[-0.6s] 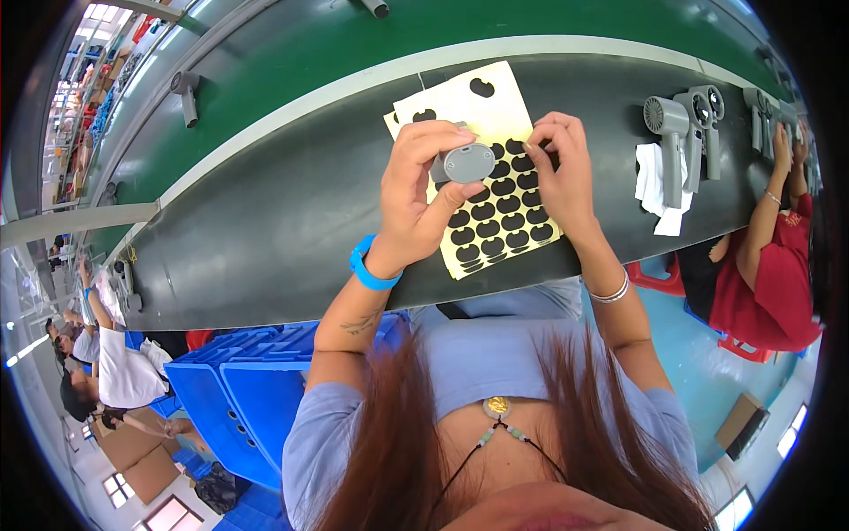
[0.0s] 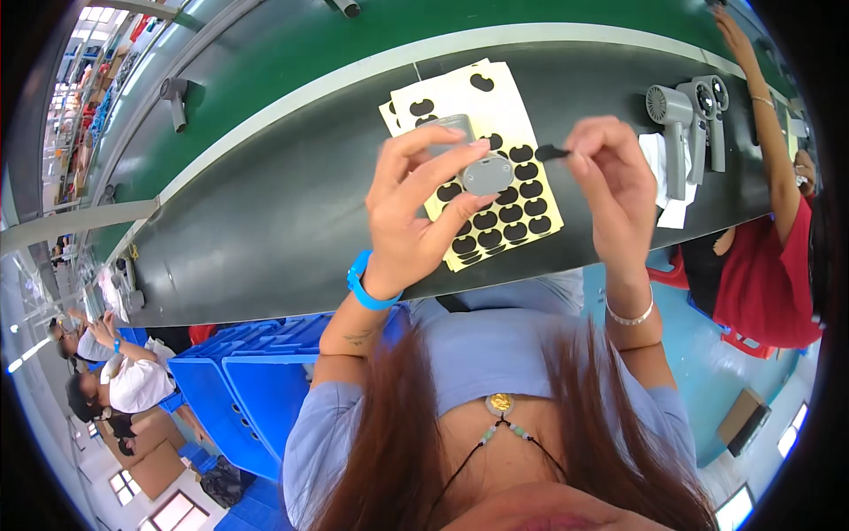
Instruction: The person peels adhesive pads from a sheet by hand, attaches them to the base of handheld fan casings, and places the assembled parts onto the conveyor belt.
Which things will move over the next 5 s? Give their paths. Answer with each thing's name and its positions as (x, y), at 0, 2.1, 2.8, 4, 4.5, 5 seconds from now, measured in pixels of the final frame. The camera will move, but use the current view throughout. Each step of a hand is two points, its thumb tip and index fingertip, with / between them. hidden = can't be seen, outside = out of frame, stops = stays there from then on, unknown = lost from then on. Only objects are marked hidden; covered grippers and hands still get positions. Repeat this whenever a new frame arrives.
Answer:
gray handheld fan: (470, 157) (467, 162) (468, 162) (478, 167) (417, 179) (412, 172)
black oval adhesive pad: (550, 153) (505, 197) (502, 197) (508, 206) (454, 202) (447, 200)
left hand: (479, 192)/(477, 148) (488, 217)/(491, 166) (484, 215)/(488, 168) (491, 220)/(498, 179) (435, 210)/(445, 170) (456, 204)/(448, 173)
right hand: (569, 158)/(574, 150) (530, 201)/(565, 158) (525, 203)/(560, 159) (530, 201)/(556, 161) (527, 169)/(521, 141) (464, 194)/(435, 152)

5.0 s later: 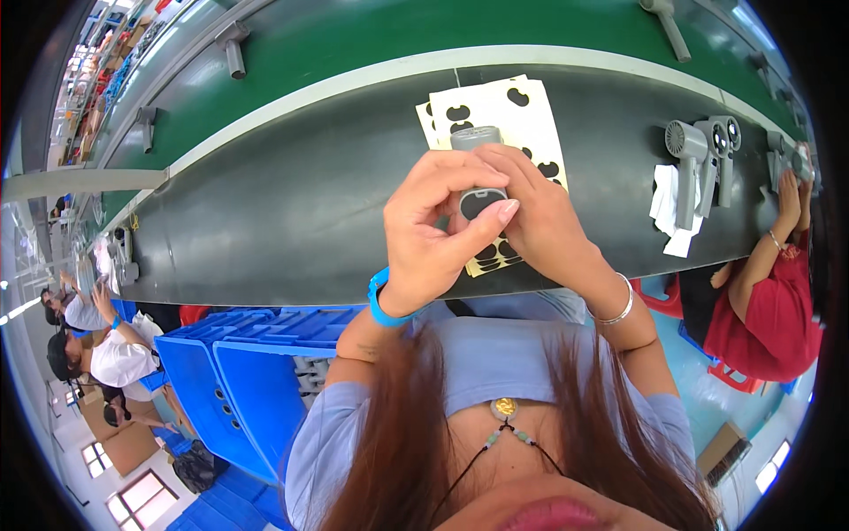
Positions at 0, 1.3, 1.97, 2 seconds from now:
gray handheld fan: (479, 170) outside stops
gray handheld fan: (666, 21) (666, 21) outside outside
left hand: (493, 209)/(490, 179) (465, 160)/(448, 101) (468, 164)/(451, 110) (468, 164)/(450, 109)
right hand: (495, 201)/(476, 157) (471, 115)/(473, 105) (624, 30)/(653, 17) (623, 28)/(651, 15)

